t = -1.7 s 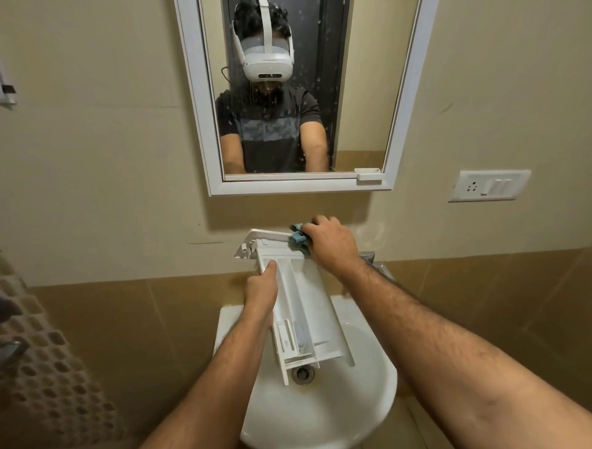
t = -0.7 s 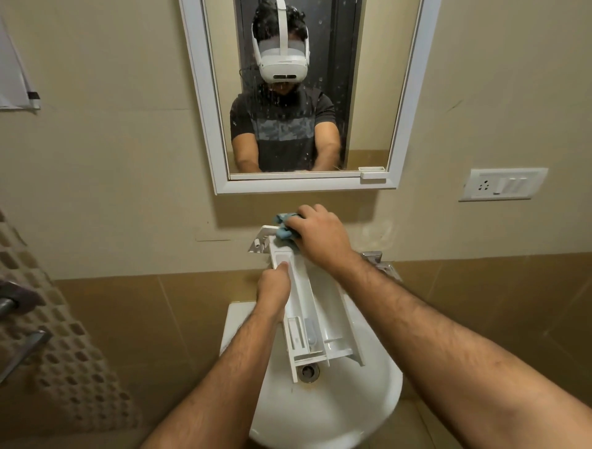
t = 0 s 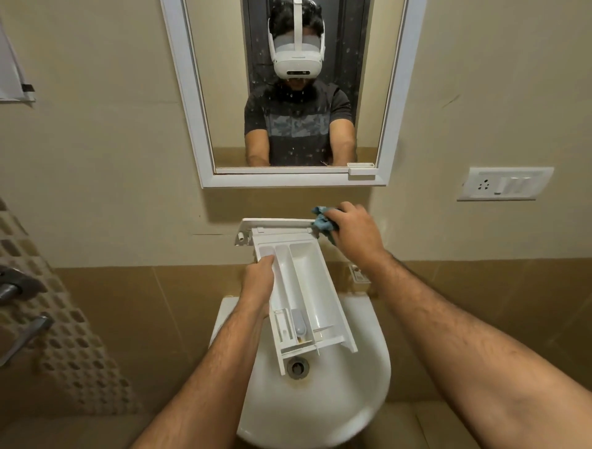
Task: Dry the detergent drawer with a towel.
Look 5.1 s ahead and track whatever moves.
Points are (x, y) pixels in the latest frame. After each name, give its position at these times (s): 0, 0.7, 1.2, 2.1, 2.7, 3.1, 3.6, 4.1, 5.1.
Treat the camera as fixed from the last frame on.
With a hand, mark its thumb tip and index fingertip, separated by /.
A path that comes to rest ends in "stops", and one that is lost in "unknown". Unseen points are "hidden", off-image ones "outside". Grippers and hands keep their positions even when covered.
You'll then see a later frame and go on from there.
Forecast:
white plastic detergent drawer: (299, 287) (306, 285) (305, 285) (304, 277) (298, 277) (298, 284) (296, 296) (286, 290) (286, 291)
blue towel: (324, 223) (274, 238) (282, 238) (313, 228) (313, 238) (314, 251) (325, 296) (336, 324) (285, 251)
left hand: (276, 259)/(286, 263) (262, 241)/(291, 250) (267, 244)/(295, 259) (267, 241)/(279, 268) (261, 242)/(272, 269) (261, 251)/(267, 282) (257, 264)/(265, 293) (244, 264)/(254, 293) (242, 270)/(264, 278)
right hand: (328, 228)/(325, 215) (284, 249)/(278, 232) (288, 245)/(283, 235) (319, 230)/(315, 221) (310, 228)/(317, 235) (316, 242)/(320, 248) (325, 286)/(329, 294) (335, 317)/(342, 326) (287, 263)/(287, 260)

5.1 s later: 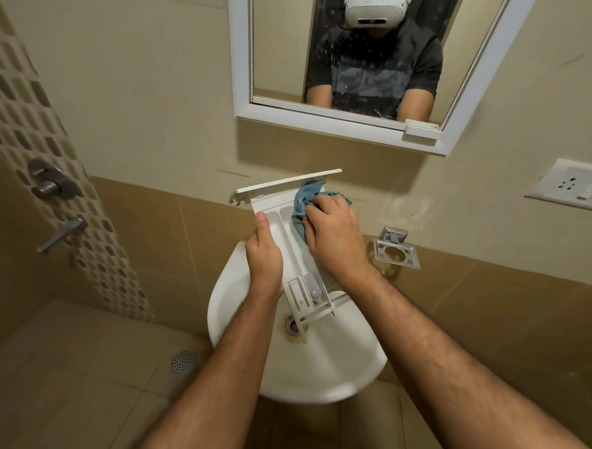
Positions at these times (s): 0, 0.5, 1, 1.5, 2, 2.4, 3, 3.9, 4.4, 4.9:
white plastic detergent drawer: (300, 248) (300, 244) (299, 245) (296, 247) (295, 247) (296, 248) (309, 253) (309, 258) (305, 259) (304, 255)
blue towel: (309, 206) (315, 206) (313, 206) (309, 212) (318, 253) (321, 259) (308, 225) (301, 226) (294, 231) (297, 256)
left hand: (258, 214)/(280, 229) (259, 208)/(282, 219) (261, 207)/(280, 230) (254, 210)/(275, 230) (252, 206)/(259, 236) (254, 214)/(267, 217) (264, 215)/(281, 222) (267, 216)/(289, 225) (267, 213)/(287, 226) (272, 215)/(284, 244)
right hand: (308, 218)/(309, 216) (320, 223)/(321, 218) (320, 219)/(310, 222) (313, 232)/(304, 229) (322, 274)/(317, 275) (337, 268)/(324, 268) (323, 223)/(306, 218) (294, 229)/(300, 207) (298, 256)/(292, 227) (296, 287)/(299, 263)

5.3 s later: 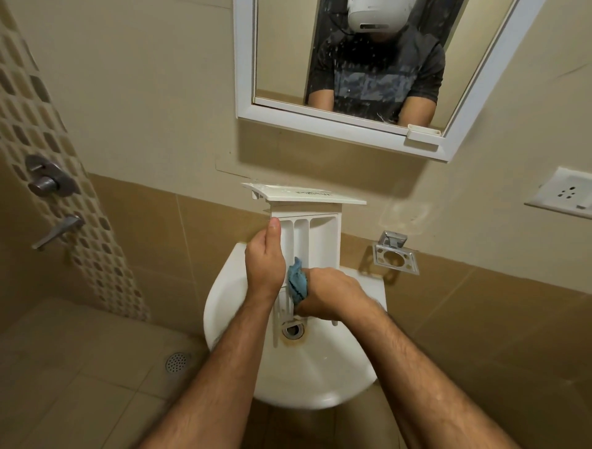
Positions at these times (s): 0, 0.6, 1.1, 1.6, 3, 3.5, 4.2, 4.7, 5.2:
white plastic detergent drawer: (306, 258) (295, 251) (294, 249) (293, 254) (300, 264) (295, 255) (283, 254) (281, 254) (288, 258)
blue towel: (297, 281) (298, 290) (294, 276) (309, 257) (275, 270) (277, 284) (278, 316) (299, 287) (268, 253)
left hand: (273, 218)/(284, 248) (255, 205)/(268, 231) (249, 207)/(268, 216) (249, 206)/(259, 212) (261, 217)/(271, 227) (249, 203)/(258, 216) (238, 208)/(260, 222) (233, 216)/(259, 225) (261, 238)/(276, 243)
right hand: (298, 305)/(302, 291) (292, 313)/(292, 268) (289, 303)/(289, 261) (311, 270)/(301, 245) (276, 291)/(282, 290) (272, 307)/(273, 290) (275, 332)/(274, 294) (310, 287)/(301, 264) (273, 274)/(277, 266)

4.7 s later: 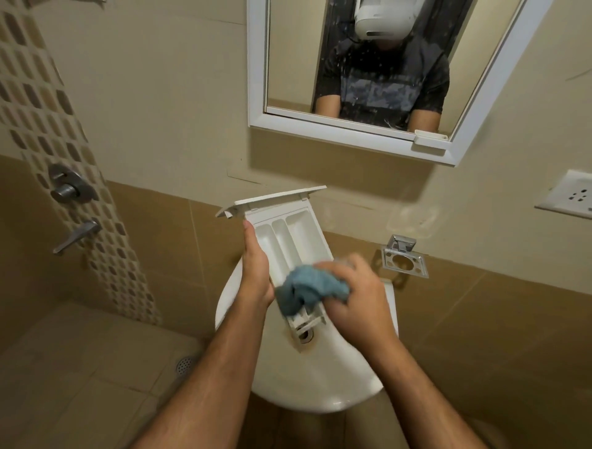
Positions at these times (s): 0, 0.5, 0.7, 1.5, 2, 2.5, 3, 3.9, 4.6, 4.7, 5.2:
white plastic detergent drawer: (291, 256) (298, 260) (297, 262) (318, 274) (305, 249) (308, 235) (311, 229) (302, 232) (295, 235) (296, 236) (305, 239)
blue towel: (310, 288) (280, 256) (286, 257) (356, 261) (372, 218) (338, 227) (342, 214) (314, 215) (324, 275) (326, 278) (292, 227)
left hand: (246, 220)/(270, 229) (272, 241)/(287, 245) (275, 238)/(295, 248) (287, 242)/(308, 261) (296, 235)/(296, 234) (307, 220)/(290, 209) (309, 212)/(294, 203) (255, 207)/(275, 212) (252, 214)/(273, 220) (254, 216)/(274, 222) (279, 219)/(305, 217)
right hand: (320, 288)/(311, 266) (285, 275)/(288, 268) (284, 279)/(296, 272) (344, 277)/(334, 269) (358, 229)/(364, 222) (335, 226)/(338, 232) (342, 211)/(342, 217) (313, 212)/(323, 211) (321, 273)/(328, 271) (325, 279)/(332, 276) (295, 216)/(298, 212)

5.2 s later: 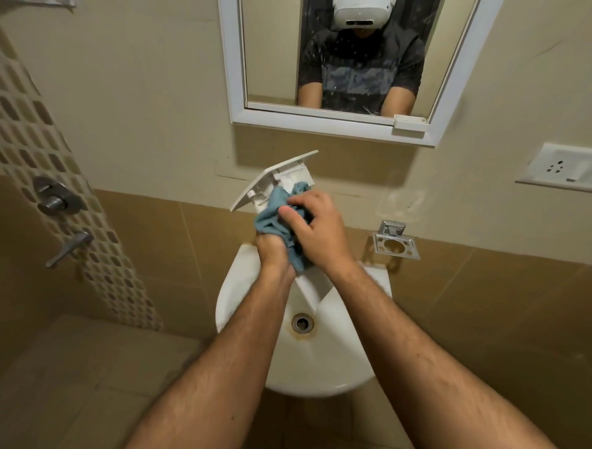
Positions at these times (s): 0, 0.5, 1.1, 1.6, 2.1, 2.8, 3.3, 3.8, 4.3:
white plastic detergent drawer: (296, 230) (297, 216) (282, 223) (280, 214) (273, 229) (289, 247) (292, 244) (296, 242) (298, 245)
blue towel: (281, 218) (283, 203) (286, 234) (276, 229) (303, 279) (326, 184) (260, 200) (274, 191) (313, 178)
left hand: (269, 212)/(294, 209) (255, 206)/(290, 198) (244, 222)/(275, 210) (244, 217)/(276, 209) (236, 225)/(259, 221) (250, 235)/(269, 242) unknown
right hand: (283, 208)/(286, 203) (280, 208)/(302, 189) (289, 235)/(303, 213) (277, 238)/(291, 207) (307, 286)/(323, 246) (350, 164)/(356, 160) (250, 216)/(258, 180) (290, 197)/(281, 175) (317, 166)/(318, 156)

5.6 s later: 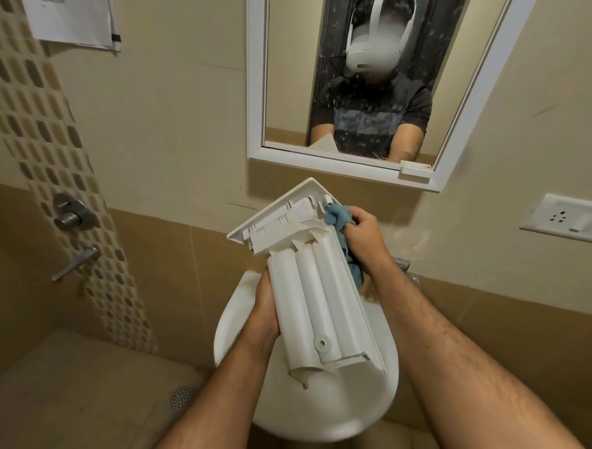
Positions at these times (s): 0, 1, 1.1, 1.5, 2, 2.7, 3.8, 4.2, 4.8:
white plastic detergent drawer: (311, 282) (287, 308) (287, 304) (300, 305) (314, 284) (288, 242) (286, 243) (285, 252) (278, 248)
blue towel: (342, 231) (344, 287) (345, 293) (357, 309) (366, 307) (327, 312) (342, 271) (333, 276) (337, 299)
left hand: (285, 256)/(300, 263) (294, 266)/(283, 283) (298, 266)/(284, 284) (272, 256)/(265, 276) (245, 289)/(261, 296) (236, 236)/(267, 235) (232, 227)/(247, 217) (237, 232)/(258, 227) (227, 237)/(253, 234)
right hand: (334, 222)/(330, 218) (321, 262)/(334, 242) (325, 267)/(330, 264) (357, 275)/(354, 277) (375, 271)/(372, 273) (332, 274)/(329, 281) (331, 248)/(341, 246) (328, 274)/(344, 265) (329, 283)/(330, 285)

